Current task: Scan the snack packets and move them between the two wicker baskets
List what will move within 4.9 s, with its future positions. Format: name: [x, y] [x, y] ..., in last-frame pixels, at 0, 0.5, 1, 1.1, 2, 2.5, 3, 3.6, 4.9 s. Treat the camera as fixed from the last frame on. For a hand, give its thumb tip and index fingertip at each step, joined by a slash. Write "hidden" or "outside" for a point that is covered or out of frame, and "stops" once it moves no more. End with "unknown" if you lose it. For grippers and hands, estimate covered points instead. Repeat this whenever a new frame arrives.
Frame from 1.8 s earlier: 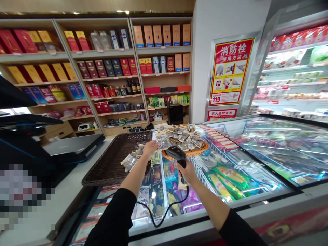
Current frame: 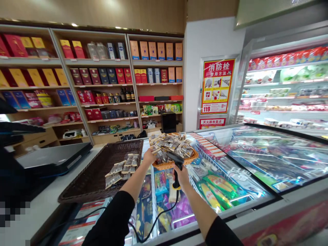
black handheld barcode scanner: [177, 162] [177, 162] [168, 168] [167, 169] [175, 166] [183, 160] [179, 162] [164, 169] [175, 158]
small clear snack packet: [155, 150] [151, 149] [149, 153] [149, 154] [126, 160] hidden hidden hidden hidden
small clear snack packet: hidden hidden hidden hidden hidden [163, 153] [154, 149] [147, 156] hidden
left hand: [159, 161]/[155, 153] [154, 148]/[150, 148] [152, 155]/[149, 151] [152, 155]/[149, 151] [127, 161]/[125, 156] [166, 156]/[163, 152] [157, 152]/[153, 155] [148, 155]/[148, 154] [159, 151]/[153, 151]
right hand: [173, 163]/[175, 169] [173, 164]/[175, 170] [165, 175]/[167, 178] [164, 175]/[166, 179] [171, 168]/[172, 172] [178, 162]/[179, 167] [175, 164]/[176, 169] [161, 177]/[163, 179] [172, 160]/[173, 165]

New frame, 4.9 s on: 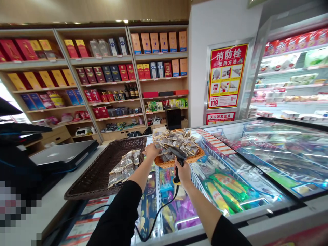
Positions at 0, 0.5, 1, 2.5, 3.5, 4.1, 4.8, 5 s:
black handheld barcode scanner: [178, 157] [169, 165] [165, 169] [182, 162] [166, 171] [167, 170] stops
small clear snack packet: [157, 146] [149, 150] [148, 152] hidden hidden hidden hidden hidden
small clear snack packet: hidden hidden hidden [159, 152] [152, 153] [153, 155] [151, 154] [152, 153]
left hand: [162, 149]/[156, 149] [150, 152]/[146, 151] [150, 154]/[146, 152] [160, 156]/[159, 151] [150, 153]/[148, 151] [150, 152]/[150, 152] [149, 153]/[148, 152] [147, 151]/[147, 151]
right hand: [175, 159]/[176, 164] [166, 172]/[168, 176] [162, 177]/[164, 179] [177, 164]/[179, 169] [164, 179]/[165, 181] [165, 178]/[167, 181] [165, 178]/[168, 180] [166, 176]/[169, 179]

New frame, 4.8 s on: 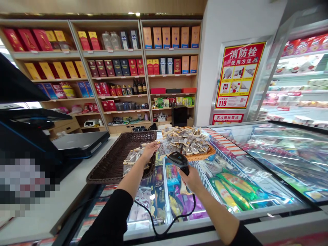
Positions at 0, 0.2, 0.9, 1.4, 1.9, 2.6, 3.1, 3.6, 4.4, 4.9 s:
black handheld barcode scanner: [180, 163] [181, 162] [191, 152] [190, 153] [181, 159] [184, 161] [193, 155] [198, 152] [184, 156] [178, 159]
small clear snack packet: hidden hidden hidden [172, 142] [163, 143] [158, 140] [153, 143] hidden hidden hidden
small clear snack packet: hidden hidden hidden hidden hidden hidden hidden [184, 137] [167, 145] [168, 144]
right hand: [179, 170]/[181, 173] [179, 168]/[181, 172] [188, 154]/[189, 158] [187, 156]/[187, 161] [179, 167]/[180, 170] [181, 165]/[182, 169] [188, 159]/[190, 164] [194, 154]/[193, 158] [180, 162]/[182, 169] [174, 165]/[174, 170]

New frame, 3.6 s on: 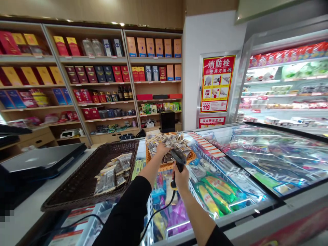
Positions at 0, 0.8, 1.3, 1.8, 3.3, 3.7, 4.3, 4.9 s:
black handheld barcode scanner: [178, 161] [163, 167] [156, 170] [160, 169] [158, 171] stops
small clear snack packet: [167, 145] [146, 156] [148, 154] [144, 150] hidden hidden hidden hidden
left hand: [172, 148]/[167, 146] [148, 160]/[147, 157] [148, 162]/[147, 158] [146, 158]/[144, 153] [143, 156]/[144, 154] stops
right hand: [174, 163]/[174, 167] [158, 174]/[160, 181] [151, 178]/[151, 184] [156, 175]/[156, 183] [155, 180]/[156, 181] [154, 179]/[155, 182] stops

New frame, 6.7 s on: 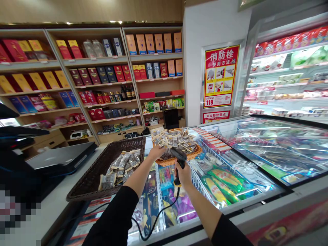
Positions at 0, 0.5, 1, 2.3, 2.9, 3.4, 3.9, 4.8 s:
black handheld barcode scanner: [179, 158] [168, 162] [168, 164] [188, 155] [183, 156] [175, 160] [160, 162] [171, 160]
small clear snack packet: [165, 147] [152, 146] [153, 148] hidden hidden hidden hidden hidden
small clear snack packet: hidden hidden hidden [175, 145] [165, 151] [154, 144] [144, 145] [138, 147]
left hand: [165, 151]/[162, 153] [154, 147]/[153, 148] [153, 148]/[152, 151] [178, 151]/[175, 150] [167, 151]/[164, 150] [155, 147]/[150, 148] [146, 150]/[144, 147] [137, 151]/[134, 144]
right hand: [175, 160]/[177, 167] [167, 169]/[168, 173] [167, 171]/[168, 174] [184, 156]/[185, 161] [178, 158]/[180, 163] [171, 163]/[173, 168] [157, 168]/[158, 169] [168, 163]/[170, 167]

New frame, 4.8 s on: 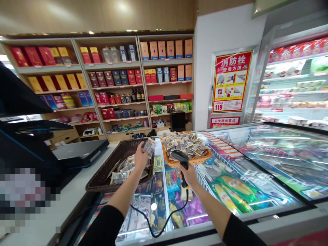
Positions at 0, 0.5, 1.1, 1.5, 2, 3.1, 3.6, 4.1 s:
black handheld barcode scanner: [181, 161] [195, 156] [195, 154] [183, 159] [174, 165] [186, 162] [194, 153] [192, 155]
small clear snack packet: hidden [177, 146] [166, 146] [157, 146] [157, 145] [145, 149] hidden hidden
left hand: [149, 150]/[146, 143] [179, 147]/[177, 149] unknown
right hand: [178, 164]/[180, 168] [191, 157]/[192, 162] [192, 156]/[192, 161] [181, 166]/[182, 169] [171, 173]/[173, 175] [182, 165]/[184, 171] [190, 156]/[191, 161] [188, 157]/[189, 160]

